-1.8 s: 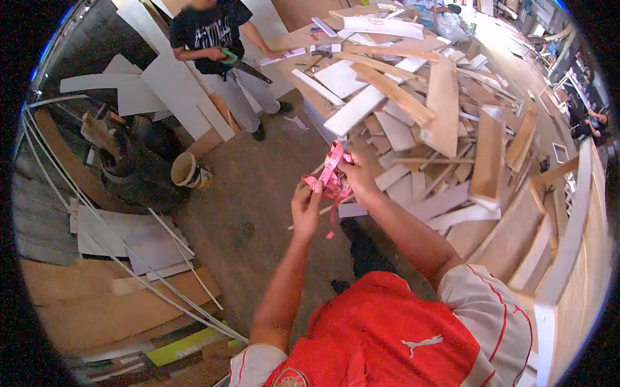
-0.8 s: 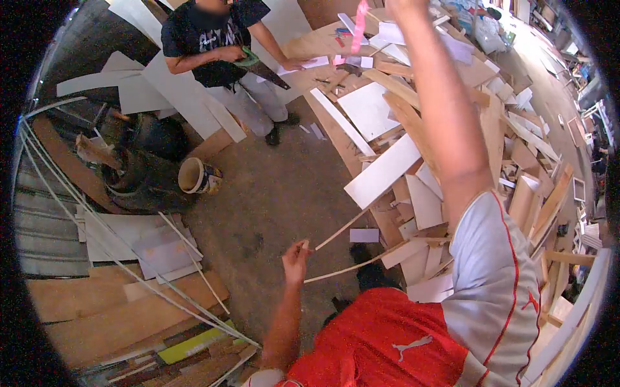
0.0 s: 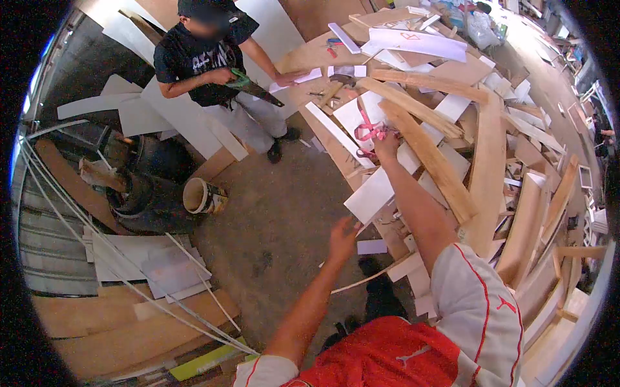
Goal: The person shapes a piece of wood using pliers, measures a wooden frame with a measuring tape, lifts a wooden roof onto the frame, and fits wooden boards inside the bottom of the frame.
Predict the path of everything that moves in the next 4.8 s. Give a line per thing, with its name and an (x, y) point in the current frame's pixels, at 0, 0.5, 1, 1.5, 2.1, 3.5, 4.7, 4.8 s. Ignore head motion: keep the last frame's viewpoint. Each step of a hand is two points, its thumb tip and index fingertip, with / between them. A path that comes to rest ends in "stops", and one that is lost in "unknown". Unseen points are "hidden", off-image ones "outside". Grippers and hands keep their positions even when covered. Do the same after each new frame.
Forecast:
tangled pink tape bundle: (372, 137) (370, 157) (370, 157) (370, 157) hidden hidden hidden hidden
left hand: (358, 227)/(351, 218) (339, 292)/(340, 288) (365, 367)/(366, 364) outside outside (553, 359)/(552, 357) (558, 316)/(553, 320) (561, 315)/(556, 319)
right hand: (374, 137)/(382, 133) (397, 244)/(406, 232) (408, 370)/(417, 364) outside outside unknown

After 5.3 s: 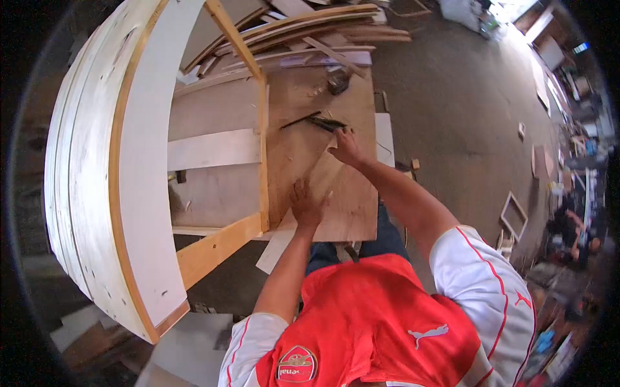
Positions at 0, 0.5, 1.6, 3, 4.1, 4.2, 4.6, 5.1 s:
narrow light wooden plank: (301, 205) (307, 191) (303, 183) (306, 158) (299, 168) (298, 167) (304, 167) (305, 168)
black pliers: (328, 124) (333, 119) (353, 153) (352, 153) (353, 151) (354, 151) (360, 153) (355, 151)
left hand: (328, 196)/(305, 182) (322, 190)/(303, 177) (330, 161)/(324, 154) (317, 148)/(301, 141) stops
right hand: (332, 151)/(338, 135) (334, 132)/(339, 120) (354, 159)/(353, 155) (347, 155)/(351, 160) (357, 159)/(360, 161) (357, 158)/(360, 163) (360, 159)/(364, 162) (353, 155)/(359, 157)

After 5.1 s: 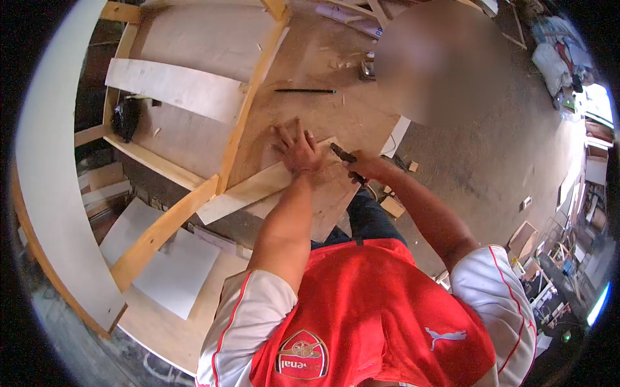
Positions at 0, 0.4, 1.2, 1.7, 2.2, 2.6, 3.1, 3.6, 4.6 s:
black pliers: (349, 160) (344, 156) (346, 164) (347, 157) (379, 146) (348, 129) (354, 157) (353, 156) (349, 153)
right hand: (343, 166)/(349, 169) (340, 165)/(349, 166) (340, 165)/(342, 172) (351, 167)/(358, 164) (374, 151)/(380, 153) (348, 136)/(343, 129) (354, 166)/(354, 162) (352, 163)/(357, 159) (353, 161)/(356, 152)

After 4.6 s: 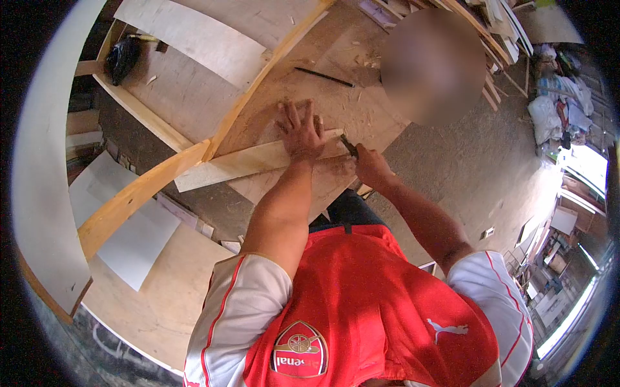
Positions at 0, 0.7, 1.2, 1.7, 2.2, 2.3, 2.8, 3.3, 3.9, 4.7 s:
black pliers: (353, 149) (358, 142) (360, 147) (354, 139) (351, 146) (350, 149) (349, 149) (352, 133) (348, 129) (348, 135)
right hand: (355, 157)/(359, 149) (361, 147)/(362, 140) (363, 150)/(363, 145) (367, 145)/(364, 139) (351, 152)/(356, 147) (351, 155)/(354, 148) (350, 155)/(354, 150) (364, 138)/(368, 135) (365, 133)/(364, 127) (359, 143)/(360, 137)

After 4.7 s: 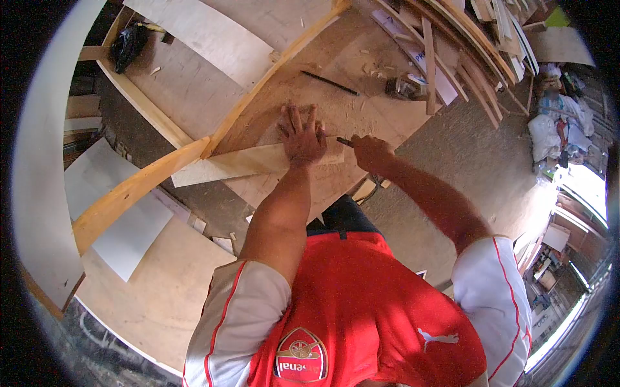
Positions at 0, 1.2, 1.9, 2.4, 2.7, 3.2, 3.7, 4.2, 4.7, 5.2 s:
black pliers: (349, 143) (373, 211) (344, 175) (342, 171) (339, 170) (367, 126) (354, 150) (348, 149) (346, 151) (348, 156)
right hand: (359, 152)/(360, 146) (368, 210)/(367, 211) (342, 174)/(339, 176) (333, 173)/(337, 174) (333, 172)/(334, 176) (357, 137)/(361, 141) (362, 159)/(365, 152) (360, 159)/(364, 152) (356, 159)/(363, 155) (350, 170)/(356, 170)

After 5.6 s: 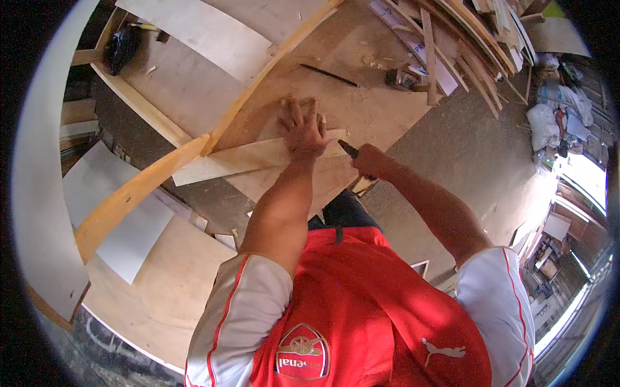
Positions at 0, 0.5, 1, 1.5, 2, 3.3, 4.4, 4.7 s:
narrow light wooden plank: (260, 155) (266, 156) (267, 155) (264, 155) (264, 155) (267, 156) (272, 156) (279, 152)
black pliers: (352, 152) (383, 131) (362, 160) (358, 155) (353, 152) (369, 140) (324, 173) (324, 171)
right hand: (351, 165)/(354, 168) (377, 138)/(384, 144) (358, 166)/(362, 168) (357, 166)/(365, 163) (357, 164)/(363, 160) (365, 143)/(361, 146) (334, 168)/(314, 164) (334, 168)/(313, 163)

